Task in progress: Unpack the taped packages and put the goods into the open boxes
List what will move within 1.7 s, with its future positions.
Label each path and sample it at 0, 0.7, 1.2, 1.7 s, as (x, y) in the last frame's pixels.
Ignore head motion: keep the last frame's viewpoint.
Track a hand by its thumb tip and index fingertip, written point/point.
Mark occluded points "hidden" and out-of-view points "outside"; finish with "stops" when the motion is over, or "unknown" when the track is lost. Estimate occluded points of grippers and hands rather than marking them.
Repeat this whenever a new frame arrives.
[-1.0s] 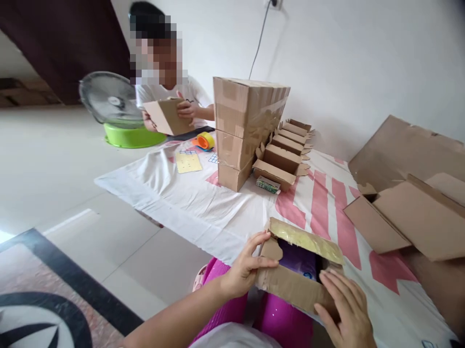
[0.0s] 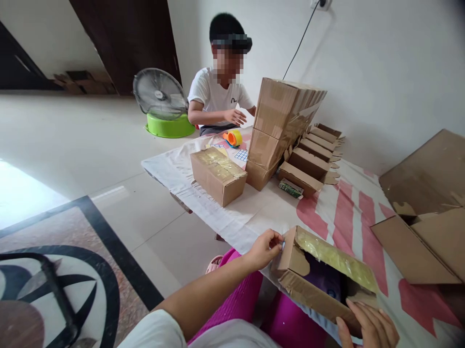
cardboard box with yellow-taped flaps: (327, 280) (326, 278) (326, 280) (352, 286)
left hand: (280, 249)/(282, 242) (279, 246)/(281, 240) (274, 234)/(272, 236) (316, 315)/(326, 338)
right hand: (342, 311)/(352, 299) (342, 314)/(347, 299) (342, 313)/(345, 297) outside/(340, 335)

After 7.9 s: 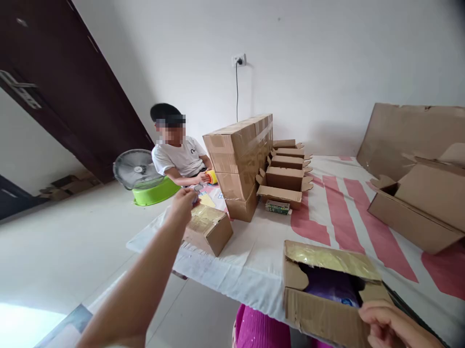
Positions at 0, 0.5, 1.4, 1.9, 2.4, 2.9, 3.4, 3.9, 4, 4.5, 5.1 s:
cardboard box with yellow-taped flaps: (334, 295) (334, 295) (339, 284) (329, 276) (326, 279) (327, 278) (328, 282) (333, 286) (333, 289) (287, 236) (288, 233)
purple tissue pack: (332, 287) (332, 287) (332, 287) (332, 287) (332, 287) (332, 287) (332, 287) (317, 273) (317, 274) (360, 253) (369, 293)

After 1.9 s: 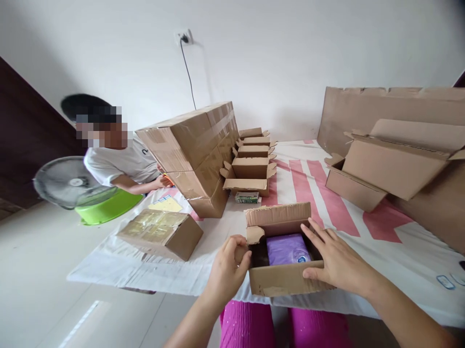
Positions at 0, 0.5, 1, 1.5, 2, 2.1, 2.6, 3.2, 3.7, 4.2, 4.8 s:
cardboard box with yellow-taped flaps: (285, 253) (284, 256) (283, 256) (283, 259) (287, 260) (287, 262) (247, 223) (241, 186) stops
purple tissue pack: (288, 250) (288, 250) (288, 250) (288, 250) (280, 252) (280, 253) (297, 229) (303, 263) (288, 189) (278, 175) (256, 273)
left hand: (246, 250)/(246, 247) (279, 274)/(271, 268) (239, 245)/(238, 246) (262, 283)/(261, 224) (261, 287)/(259, 246) (261, 288)/(257, 250) (231, 238)/(231, 225) (299, 277)/(285, 225) (282, 198)/(269, 178) (272, 173)/(262, 164) (252, 288)/(236, 254)
right hand: (303, 271)/(303, 226) (301, 278)/(302, 237) (301, 284)/(299, 230) (293, 274)/(288, 225) (292, 251)/(285, 246) (290, 253)/(285, 249) (327, 222)/(318, 223) (320, 255)/(310, 252) (298, 203)/(302, 184) (286, 182)/(288, 174) (278, 286)/(274, 256)

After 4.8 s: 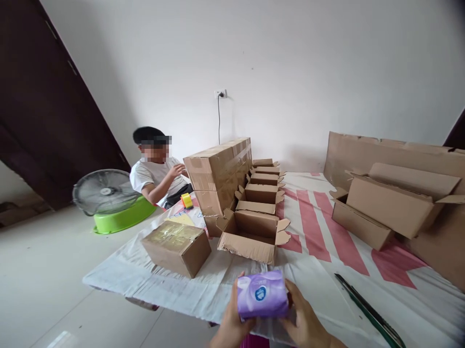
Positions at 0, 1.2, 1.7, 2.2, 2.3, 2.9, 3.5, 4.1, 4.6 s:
green and black utility knife: (371, 312) (371, 312) (371, 312) (371, 312) (371, 312) (371, 312) (352, 294) (338, 267) (288, 265)
purple tissue pack: (262, 295) (250, 233) (248, 228) stops
cardboard box with shiny yellow tape: (177, 247) (177, 247) (177, 247) (180, 248) (185, 254) (274, 280) (286, 283) stops
left hand: (257, 314)/(244, 275) (257, 242)/(257, 242) (264, 276)/(263, 260) (170, 228)/(159, 231) (172, 235)/(161, 239) (239, 274)/(236, 261) (254, 276)/(248, 267) (247, 268)/(243, 264) (251, 271)/(250, 261)
right hand: (283, 318)/(280, 282) (276, 295)/(273, 297) (275, 293)/(273, 297) (274, 292)/(272, 298) (274, 292)/(272, 297) (310, 272)/(296, 267) (358, 301)/(366, 291) (346, 281)/(348, 266) (306, 278)/(299, 261)

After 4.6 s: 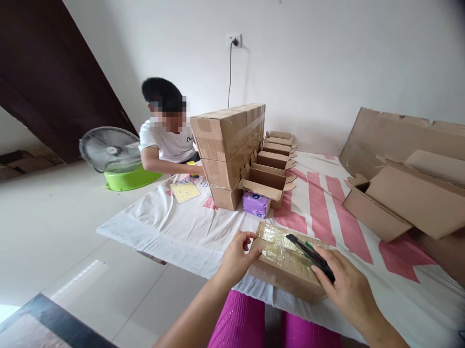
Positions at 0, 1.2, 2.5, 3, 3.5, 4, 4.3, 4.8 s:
green and black utility knife: (312, 257) (278, 248) (281, 246) (320, 251) (282, 243) (295, 252) (336, 273) (346, 262)
cardboard box with shiny yellow tape: (288, 261) (287, 264) (289, 263) (293, 262) (291, 264) (296, 269) (306, 272) (307, 273)
left hand: (258, 247)/(257, 238) (253, 242)/(255, 248) (255, 241)/(257, 248) (255, 240)/(258, 247) (255, 241)/(259, 247) (261, 243)/(264, 250) (267, 242)/(270, 249) (273, 264)/(271, 255)
right hand: (317, 263)/(311, 246) (298, 246)/(281, 239) (313, 254)/(288, 244) (352, 263)/(328, 251) (298, 244)/(283, 237) (316, 254)/(296, 249) (363, 280)/(335, 271) (363, 278)/(344, 259)

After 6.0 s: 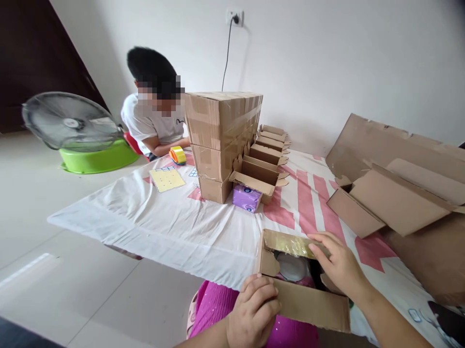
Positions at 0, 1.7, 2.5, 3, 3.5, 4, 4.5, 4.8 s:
left hand: (274, 306)/(283, 307) (273, 247)/(282, 242) (276, 245)/(283, 241) (276, 247)/(282, 243) (275, 248)/(283, 243) (286, 257)/(284, 243) (286, 258)/(284, 243) (287, 241)/(281, 237)
right hand: (312, 244)/(307, 239) (364, 258)/(367, 253) unknown

